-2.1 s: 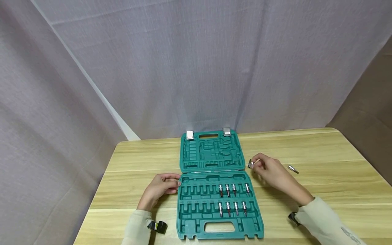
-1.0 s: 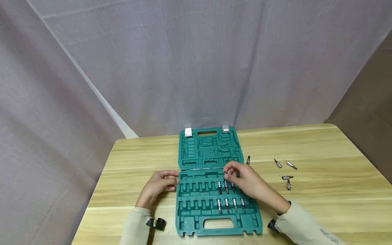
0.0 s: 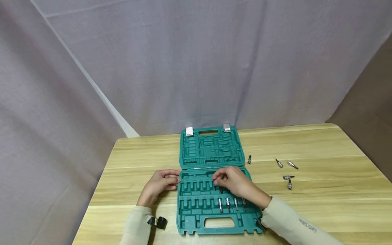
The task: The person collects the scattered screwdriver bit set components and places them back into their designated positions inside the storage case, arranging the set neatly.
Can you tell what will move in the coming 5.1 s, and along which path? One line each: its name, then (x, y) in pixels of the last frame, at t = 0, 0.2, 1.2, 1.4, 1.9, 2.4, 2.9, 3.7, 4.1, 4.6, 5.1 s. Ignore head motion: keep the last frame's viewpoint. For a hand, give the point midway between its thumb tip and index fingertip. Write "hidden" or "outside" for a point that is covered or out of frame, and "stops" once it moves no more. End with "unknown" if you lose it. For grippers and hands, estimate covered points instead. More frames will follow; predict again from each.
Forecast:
right hand: (220, 181) (221, 181) (222, 181) (222, 181) (221, 181) (222, 181) (223, 181) (221, 180) (236, 165) (260, 153) (259, 155)

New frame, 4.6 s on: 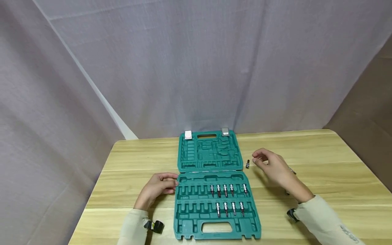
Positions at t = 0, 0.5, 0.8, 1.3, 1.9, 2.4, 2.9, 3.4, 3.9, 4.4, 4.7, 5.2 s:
chrome socket bit with thick black tip: (247, 164) (247, 164) (247, 165) (247, 165) (249, 165) (244, 166) (231, 171) (218, 177) (211, 184) (207, 189) stops
right hand: (258, 157) (257, 159) (251, 165) (252, 164) (255, 166) (248, 167) (235, 171) (222, 176) (215, 181) (211, 185) stops

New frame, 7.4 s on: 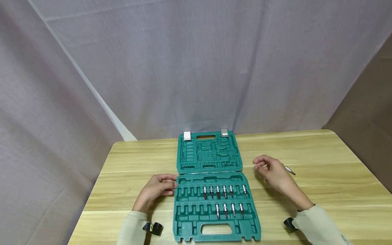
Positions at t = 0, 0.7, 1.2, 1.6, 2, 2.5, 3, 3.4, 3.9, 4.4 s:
long chrome socket bit: (290, 171) (289, 170) (288, 169) (288, 169) (287, 167) (279, 165) (266, 166) (256, 171) (250, 175) (242, 181)
right hand: (260, 164) (282, 164) (293, 166) (293, 167) (292, 167) (283, 165) (269, 167) (260, 172) (254, 175) (245, 180)

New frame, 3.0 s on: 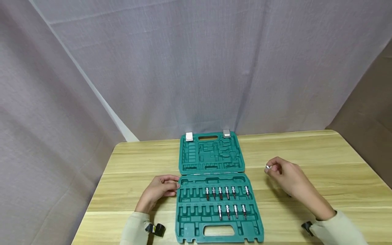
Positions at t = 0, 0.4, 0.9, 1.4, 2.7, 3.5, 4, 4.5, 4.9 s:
long chrome socket bit: (268, 167) (259, 172) (253, 176) (244, 182) (222, 197) (212, 208) (212, 209) stops
right hand: (272, 168) (263, 173) (256, 176) (247, 181) (226, 196) (218, 206) stops

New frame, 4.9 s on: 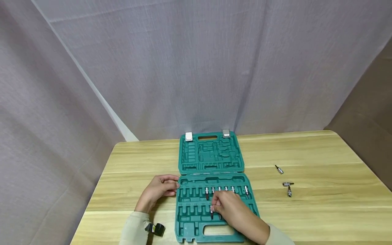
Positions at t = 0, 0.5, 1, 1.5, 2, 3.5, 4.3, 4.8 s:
chrome socket bit with thin tip: (279, 169) (279, 169) (279, 169) (279, 169) hidden (277, 170) (263, 174) (253, 179)
right hand: (217, 207) (218, 207) (220, 200) (246, 179) (272, 167) (284, 171) (267, 171) (256, 174)

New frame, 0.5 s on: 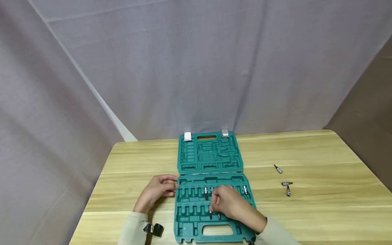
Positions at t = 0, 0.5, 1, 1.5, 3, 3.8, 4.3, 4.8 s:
chrome socket bit with thin tip: (278, 169) (278, 169) (278, 169) hidden (276, 170) (262, 174) (252, 179) (239, 186)
right hand: (217, 207) (220, 200) (245, 179) (271, 167) (283, 171) (266, 171) (255, 174) (242, 182)

